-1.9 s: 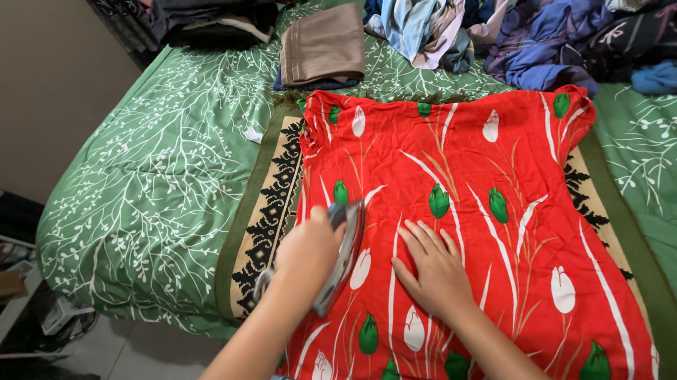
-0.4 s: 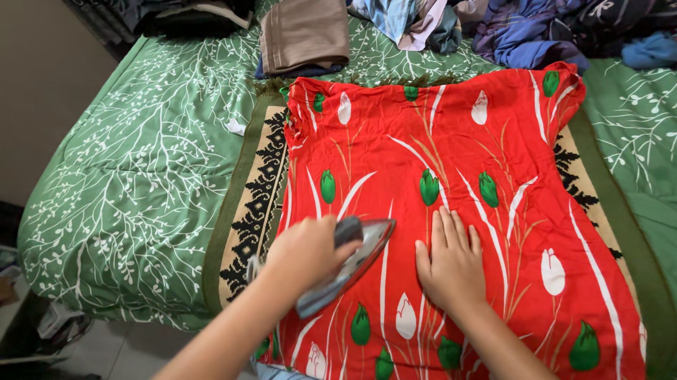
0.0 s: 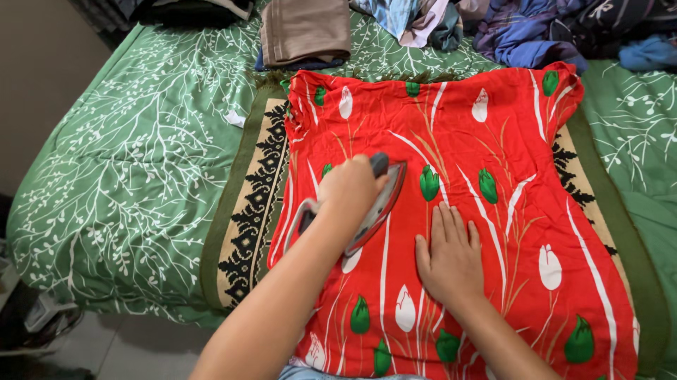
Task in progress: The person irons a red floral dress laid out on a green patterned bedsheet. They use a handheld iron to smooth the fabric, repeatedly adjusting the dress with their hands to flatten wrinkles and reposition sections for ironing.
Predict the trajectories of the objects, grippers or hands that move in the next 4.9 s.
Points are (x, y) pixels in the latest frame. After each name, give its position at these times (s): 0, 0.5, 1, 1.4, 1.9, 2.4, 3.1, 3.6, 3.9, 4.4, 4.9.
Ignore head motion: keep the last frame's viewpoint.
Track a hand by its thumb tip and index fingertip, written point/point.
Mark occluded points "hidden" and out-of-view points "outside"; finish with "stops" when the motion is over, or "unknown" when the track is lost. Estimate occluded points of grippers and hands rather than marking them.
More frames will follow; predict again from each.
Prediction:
gray electric iron: (358, 211) (322, 268) (277, 192) (204, 194) (212, 192) (212, 192) (270, 213) (369, 230) (366, 248) (381, 216) (341, 248)
red floral dress: (444, 222) (444, 222) (444, 222) (435, 218) (436, 199) (435, 203) (445, 210) stops
left hand: (387, 180)/(359, 178) (348, 242)/(316, 238) (298, 161)/(273, 160) (266, 158)/(236, 134) (296, 151)/(294, 129) (319, 146)/(305, 124) (287, 194)/(263, 182) (406, 218)/(376, 206) (402, 234)/(372, 219) (414, 204)/(386, 190) (378, 230)/(345, 220)
right hand: (419, 239)/(441, 208) (419, 240)/(440, 209) (463, 236)/(493, 203) (551, 193)/(586, 188) (580, 148)/(597, 154) (565, 155)/(581, 152) (433, 208)/(434, 179) (455, 198)/(457, 173) stops

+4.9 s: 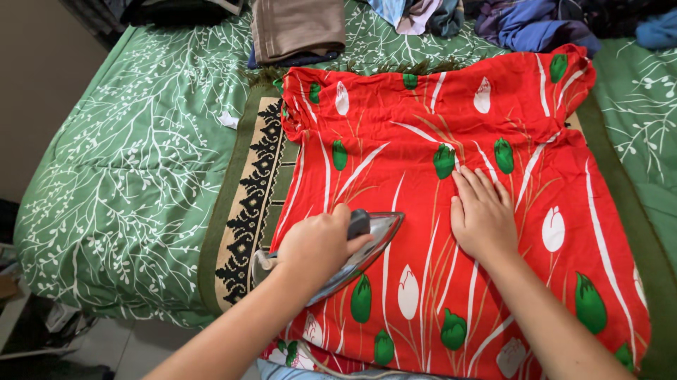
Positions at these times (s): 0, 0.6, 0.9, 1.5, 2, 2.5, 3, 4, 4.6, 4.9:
gray electric iron: (336, 253) (355, 211) (318, 212) (300, 215) (306, 167) (179, 194) (164, 202) stops
red floral dress: (446, 213) (446, 213) (446, 213) (446, 213) (446, 213) (446, 213) (446, 213) (422, 226) (422, 203) (409, 186)
left hand: (373, 235)/(339, 225) (389, 191)/(361, 173) (352, 186)/(321, 174) (327, 195)/(299, 181) (324, 143)/(297, 136) (198, 169)/(171, 168) (229, 191)/(206, 194) (255, 286)/(248, 294) (313, 120)/(294, 107) (291, 110)/(295, 94)
right hand: (456, 199)/(458, 170) (456, 199)/(459, 172) (455, 197)/(458, 169) (455, 198)/(459, 170) (454, 197)/(459, 169) (457, 205)/(465, 175) (491, 221)/(502, 195) (590, 292)/(631, 271) (535, 118)/(554, 98) (516, 86)/(507, 73)

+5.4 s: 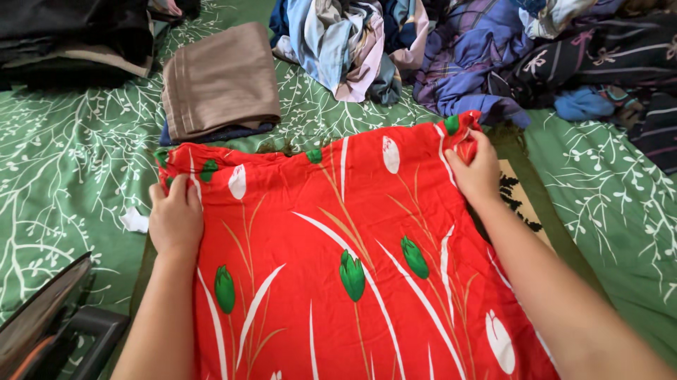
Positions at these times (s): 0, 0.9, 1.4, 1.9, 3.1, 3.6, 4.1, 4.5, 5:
gray electric iron: (51, 332) (51, 332) (43, 338) (46, 325) (456, 333) (473, 294) (497, 317) (477, 367) (531, 369)
red floral dress: (349, 283) (353, 325) (355, 334) (354, 328) (355, 322) stops
left hand: (197, 189)/(187, 175) outside outside/(80, 367) (96, 352)/(86, 348) (551, 376)/(499, 338) (563, 311)/(513, 286) (582, 342)/(532, 314) outside/(520, 378) outside/(575, 372)
right hand: (449, 152)/(472, 130) (568, 373)/(569, 364) (528, 312)/(521, 309) (531, 320)/(532, 316) (578, 362)/(564, 361) (577, 367)/(561, 373) outside outside outside

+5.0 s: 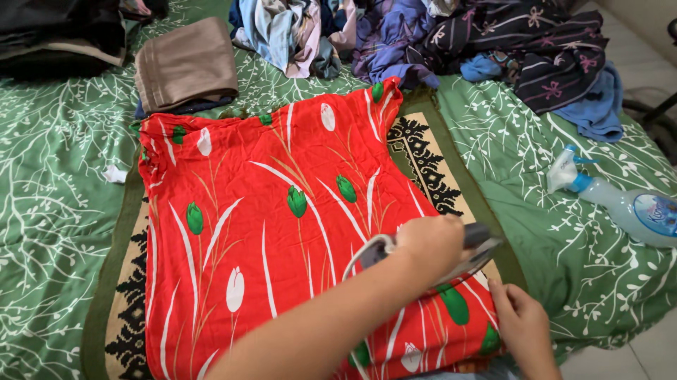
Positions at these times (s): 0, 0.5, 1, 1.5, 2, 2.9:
gray electric iron: (434, 259) (400, 213) (363, 228) (378, 180) (364, 178) (356, 160)
left hand: (474, 252)/(446, 238) (435, 203)/(411, 192) (396, 216)/(369, 203) (406, 166)/(384, 156) (388, 165)/(365, 156) (380, 145)/(361, 139)
right hand: (495, 284)/(494, 300) (491, 282)/(497, 297) (411, 233)/(434, 202) (407, 239)/(430, 208) (398, 216)/(413, 187) (399, 216)/(416, 187)

